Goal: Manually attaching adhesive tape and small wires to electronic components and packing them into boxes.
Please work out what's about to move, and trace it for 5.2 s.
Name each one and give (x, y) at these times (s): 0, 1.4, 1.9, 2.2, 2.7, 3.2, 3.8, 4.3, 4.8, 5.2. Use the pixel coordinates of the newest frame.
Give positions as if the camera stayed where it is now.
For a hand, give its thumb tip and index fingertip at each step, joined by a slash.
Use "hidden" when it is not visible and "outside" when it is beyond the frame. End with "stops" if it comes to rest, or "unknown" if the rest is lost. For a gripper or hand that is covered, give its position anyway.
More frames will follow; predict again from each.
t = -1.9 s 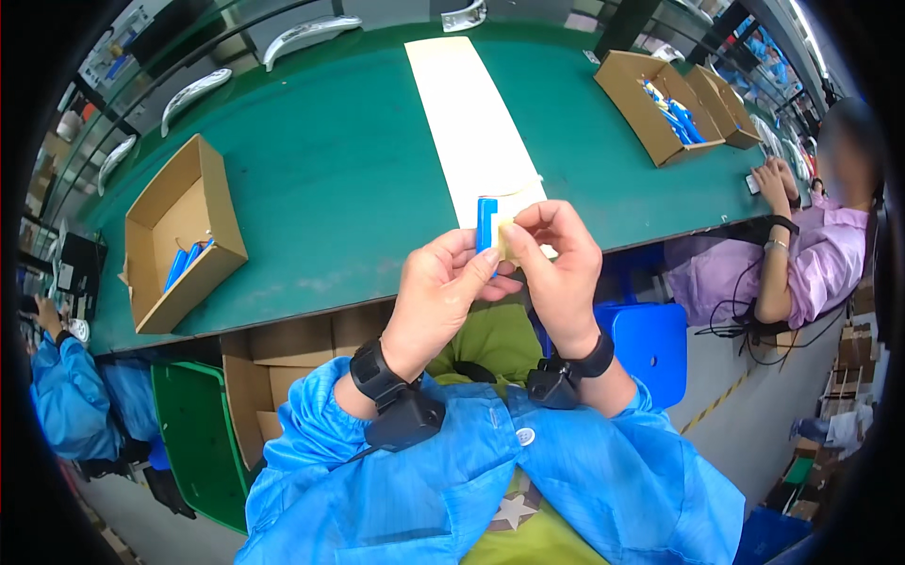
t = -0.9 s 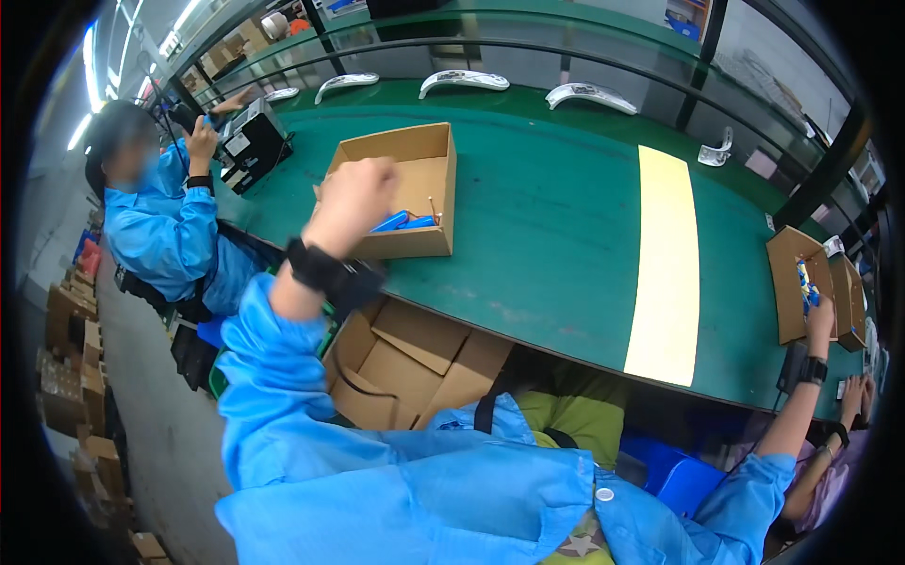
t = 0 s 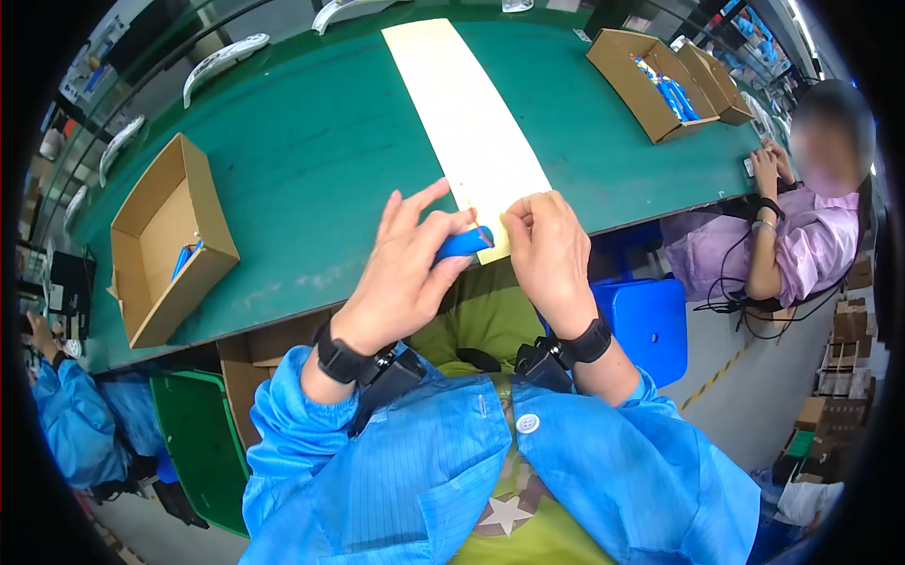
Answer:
blue battery with wire lead: (464, 244) (468, 225) (496, 222) (542, 281) (658, 79) hidden hidden hidden hidden hidden
blue battery with wire lead: hidden hidden hidden hidden (188, 263) (119, 220) (145, 224) (451, 221) (470, 218) (467, 230)
blue battery with wire lead: hidden hidden hidden hidden hidden (142, 185) (172, 192) stops
pale yellow adhesive tape piece: hidden (493, 221) (513, 218) (546, 275) hidden hidden hidden hidden hidden hidden
pale yellow adhesive tape piece: hidden hidden hidden hidden hidden hidden hidden (548, 224) (513, 217) (502, 225)
left hand: (459, 253)/(466, 228) (459, 218)/(485, 200) (509, 241)/(517, 216) (549, 299)/(578, 283) (177, 259)/(169, 257) (125, 221)/(121, 215) (171, 228)/(192, 216) (467, 233)/(457, 209) (464, 207)/(492, 203) (455, 205)/(496, 210)
right hand: (508, 224)/(519, 219) (501, 200)/(505, 199) (508, 225)/(480, 205) (573, 279)/(518, 257) (661, 82)/(662, 76) (508, 244)/(518, 226) (499, 228)/(512, 226) (566, 213)/(567, 212) (523, 201)/(529, 195) (508, 204)/(513, 206)

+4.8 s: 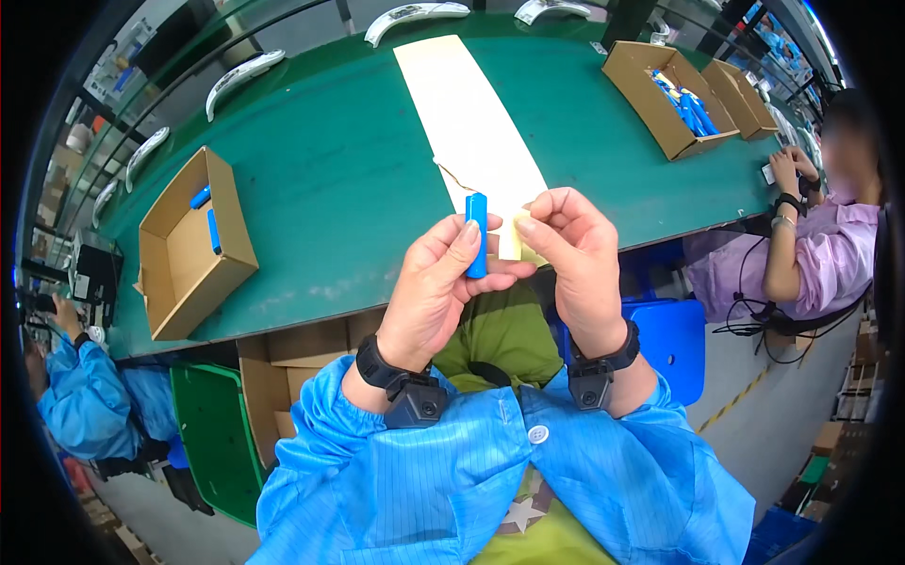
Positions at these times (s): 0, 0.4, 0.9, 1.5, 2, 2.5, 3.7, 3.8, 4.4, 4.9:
blue battery with wire lead: (477, 236) (474, 247) (474, 252) (443, 226) (591, 256) (708, 102) hidden hidden hidden hidden
pale yellow adhesive tape piece: (518, 236) (507, 243) (494, 249) (462, 219) (590, 261) hidden hidden hidden hidden hidden
pale yellow adhesive tape piece: hidden hidden hidden hidden hidden hidden (532, 192) (538, 197) (569, 182) (604, 172)
left hand: (469, 225)/(500, 221) (461, 223)/(504, 227) (456, 229)/(500, 217) (474, 229)/(487, 214) (584, 308)/(611, 309) (414, 235)/(435, 233) (528, 250)/(516, 193) (534, 252)/(523, 196) (532, 244)/(518, 192) (224, 228)/(215, 238)
right hand: (526, 220)/(534, 214) (513, 223)/(519, 225) (501, 232)/(510, 230) (562, 198)/(593, 141) (635, 237)/(580, 218) (711, 91)/(712, 79) (546, 188)/(551, 187) (559, 187)/(564, 186) (582, 179)/(579, 172) (616, 167)/(610, 169)

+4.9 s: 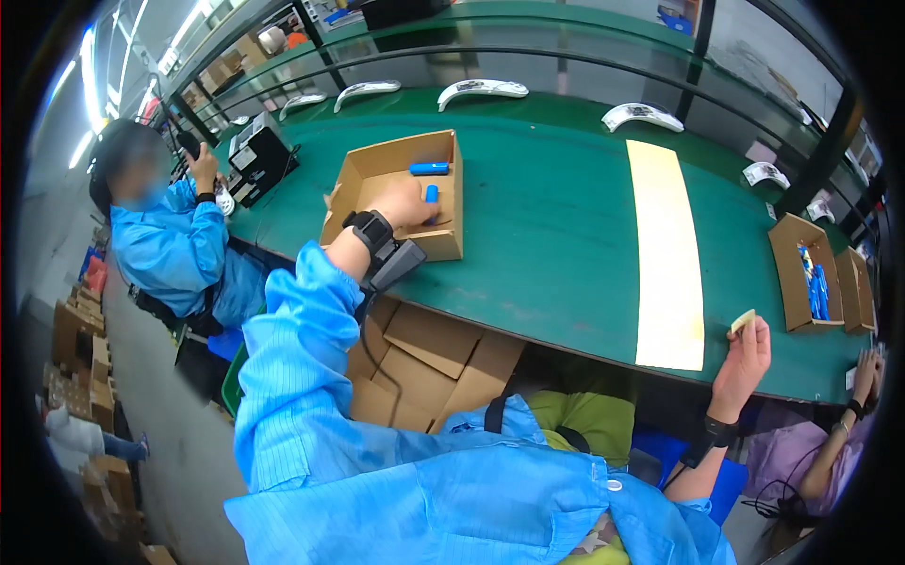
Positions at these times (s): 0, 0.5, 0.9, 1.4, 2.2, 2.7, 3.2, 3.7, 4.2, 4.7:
blue battery with wire lead: (431, 202) (557, 250) (642, 290) (658, 346) (661, 332) (682, 346) (838, 278) hidden hidden hidden
blue battery with wire lead: (430, 168) (430, 168) (430, 168) (430, 168) (430, 168) (430, 168) (430, 168) (447, 165) (540, 227) (661, 325)
pale yellow adhesive tape piece: (742, 322) (726, 336) (677, 399) (688, 328) (669, 338) (686, 348) hidden hidden hidden hidden
left hand: (431, 206)/(415, 208) (558, 249)/(576, 245) (644, 297)/(647, 280) (659, 325)/(668, 347) (658, 327)/(670, 327) (688, 359)/(692, 360) (596, 290)/(609, 275) (442, 176)/(438, 163) (543, 244)/(553, 242) (653, 335)/(666, 307)
right hand: (752, 322)/(747, 322) (738, 333)/(734, 332) (695, 388)/(685, 390) (707, 323)/(698, 317) (685, 331)/(679, 333) (686, 349)/(670, 323) (834, 277)/(839, 268) (820, 310)/(829, 295) (686, 327)/(698, 326) (689, 322)/(695, 325)

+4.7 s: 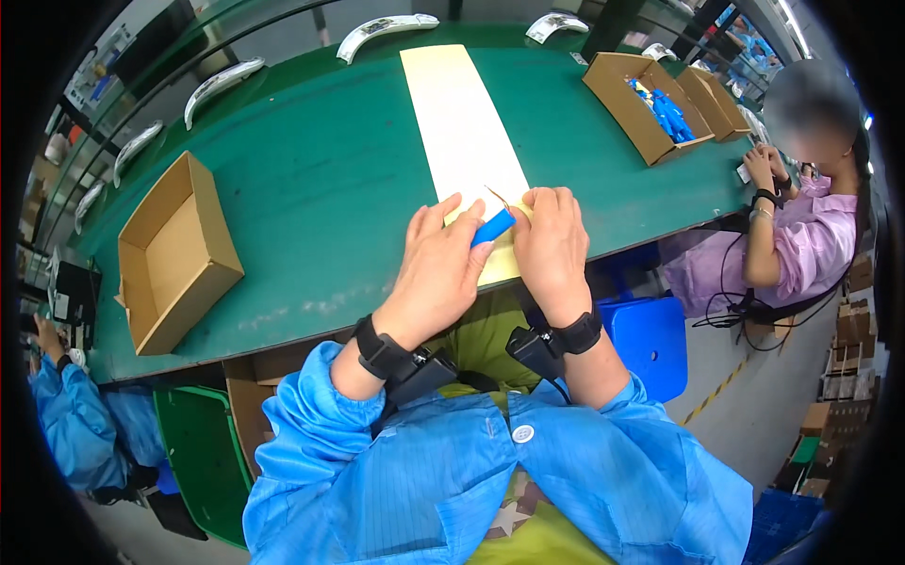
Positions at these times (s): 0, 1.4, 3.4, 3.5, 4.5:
blue battery with wire lead: hidden hidden (232, 275) (232, 275) (458, 246)
left hand: (485, 246)/(485, 208) (473, 243)/(491, 219) (214, 313)/(213, 301) (216, 303)/(215, 292) (444, 257)/(449, 224)
right hand: (522, 209)/(531, 208) (515, 231)/(524, 225) (667, 87)/(666, 72) (655, 89)/(651, 72) (502, 213)/(514, 214)

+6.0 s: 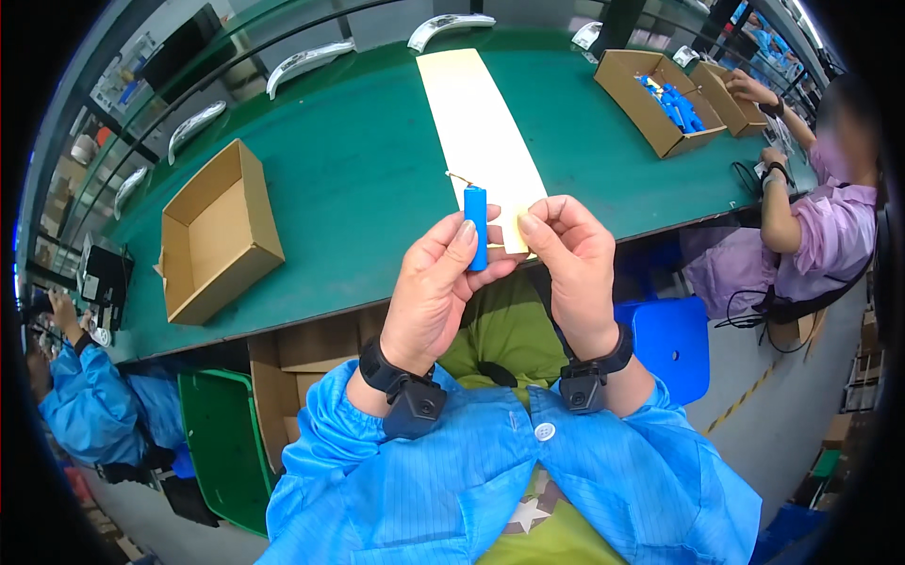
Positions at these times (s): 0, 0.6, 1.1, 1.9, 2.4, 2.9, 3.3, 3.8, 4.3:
blue battery with wire lead: (475, 229) (477, 226) (434, 213) (680, 93) hidden hidden hidden hidden hidden
pale yellow adhesive tape piece: (518, 230) (495, 227) (448, 210) hidden hidden hidden hidden hidden hidden
shallow cardboard box with torn edge: (216, 234) (216, 234) (216, 234) (216, 234) (224, 171) (337, 163) (304, 174) (515, 399) (492, 370)
left hand: (465, 223)/(493, 210) (470, 226)/(491, 210) (459, 223)/(469, 218) (336, 229)/(331, 204) (322, 239)/(320, 234) (328, 332)/(336, 317) (223, 322)/(196, 274) (390, 407)/(386, 355) (375, 374)/(313, 312)
right hand: (527, 218)/(528, 220) (506, 219)/(509, 221) (529, 201)/(550, 183) (669, 95)/(674, 76) (517, 122)/(504, 102) (452, 290)/(412, 240) (454, 362)/(427, 293) (643, 301)/(659, 239) (615, 290)/(614, 258)

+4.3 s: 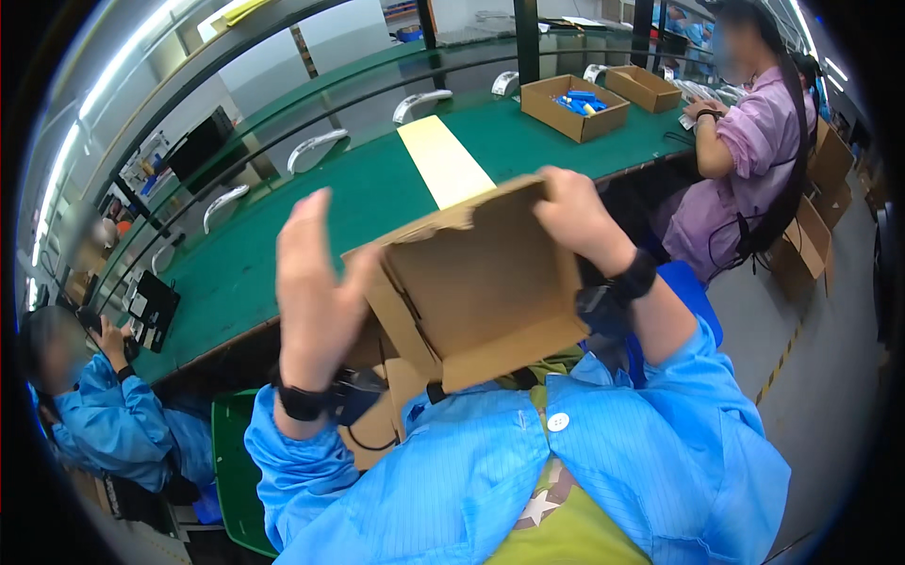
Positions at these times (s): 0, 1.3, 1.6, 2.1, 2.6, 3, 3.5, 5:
shallow cardboard box with torn edge: (474, 285) (473, 343) (537, 363) (558, 369) (534, 348) (521, 333) (509, 324) (532, 301)
left hand: (382, 255)/(347, 203) (455, 310)/(464, 245) (504, 379)/(514, 334) (468, 434)/(505, 391) (455, 419)/(500, 378) (485, 384)/(495, 357) (490, 325)/(487, 329) (489, 307)/(498, 303)
right hand: (540, 202)/(532, 185) (568, 319)/(551, 308) (615, 339)/(587, 330) (658, 385)/(648, 352) (601, 382)/(589, 347) (599, 357)/(587, 347) (547, 352)/(549, 288) (562, 293)/(552, 286)

